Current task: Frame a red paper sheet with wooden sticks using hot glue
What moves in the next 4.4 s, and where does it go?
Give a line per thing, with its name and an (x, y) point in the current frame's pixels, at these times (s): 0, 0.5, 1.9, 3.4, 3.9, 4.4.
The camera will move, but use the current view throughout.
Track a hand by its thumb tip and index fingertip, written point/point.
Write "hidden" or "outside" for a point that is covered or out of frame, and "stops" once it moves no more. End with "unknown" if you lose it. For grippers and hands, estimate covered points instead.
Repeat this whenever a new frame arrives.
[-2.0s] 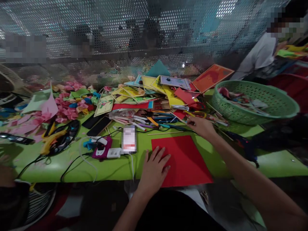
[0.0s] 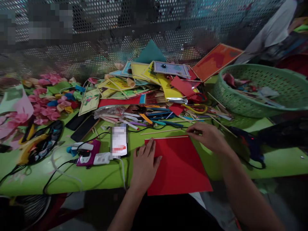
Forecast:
red paper sheet: (177, 166) (177, 166) (177, 166) (184, 152) stops
scissors with yellow and red handles: (193, 107) (193, 107) (193, 107) (233, 119) (254, 165) (250, 167)
left hand: (158, 155)/(155, 141) (158, 155)/(155, 142) (163, 150)/(162, 137) (159, 129)/(160, 131) stops
right hand: (189, 132)/(187, 133) (190, 132)/(187, 134) (183, 123)/(176, 119) (231, 123)/(218, 112) (254, 172)/(236, 153) (249, 172)/(230, 155)

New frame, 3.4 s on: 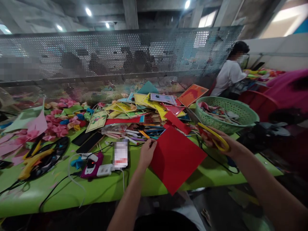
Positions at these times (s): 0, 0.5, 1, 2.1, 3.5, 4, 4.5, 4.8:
scissors with yellow and red handles: (208, 133) (230, 169) (230, 172) (231, 173) (231, 172) (229, 171) stops
right hand: (206, 135)/(198, 128) (228, 172)/(217, 161) (226, 174)/(215, 164) (225, 175)/(214, 166) (224, 175)/(215, 168) unknown

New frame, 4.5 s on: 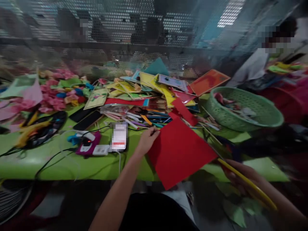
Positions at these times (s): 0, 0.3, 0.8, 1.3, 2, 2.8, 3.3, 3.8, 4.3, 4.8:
red paper sheet: (179, 151) (179, 152) (180, 155) (178, 155) (177, 155) (177, 156) (177, 156) (177, 156) (179, 159) (179, 158)

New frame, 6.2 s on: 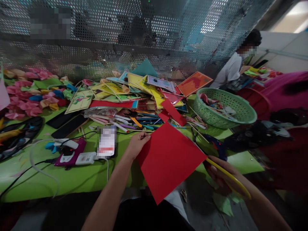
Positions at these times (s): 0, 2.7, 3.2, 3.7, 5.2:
red paper sheet: (170, 160) (171, 163) (171, 163) (172, 166) (173, 167)
scissors with yellow and red handles: (215, 165) (212, 164) (212, 163) (211, 163) (209, 161)

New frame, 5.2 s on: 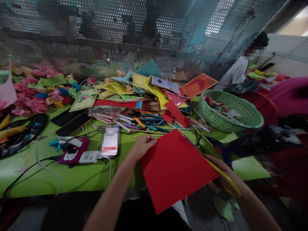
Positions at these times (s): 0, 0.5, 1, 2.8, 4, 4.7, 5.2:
red paper sheet: (177, 169) (177, 169) (168, 168) (161, 169) stops
scissors with yellow and red handles: (213, 165) (209, 146) (205, 129) (191, 118) stops
thin wooden stick: hidden hidden hidden (149, 134) (151, 142) stops
left hand: (158, 141)/(154, 144) (158, 141)/(155, 145) (155, 142)/(157, 145) (152, 166)/(153, 155) (152, 160)/(147, 147) (149, 157)/(145, 144) (149, 156)/(145, 144)

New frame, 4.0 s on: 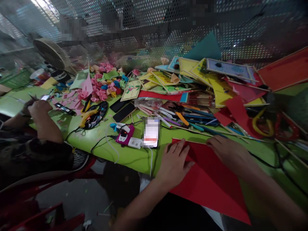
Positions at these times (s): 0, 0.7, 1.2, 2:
thin wooden stick: (193, 141) (199, 141) (197, 141) (201, 134)
left hand: (194, 162)/(189, 146) (190, 157)/(187, 142) stops
right hand: (211, 145)/(208, 145) (239, 140)/(233, 139) (229, 145)/(222, 145) (220, 142)/(217, 142)

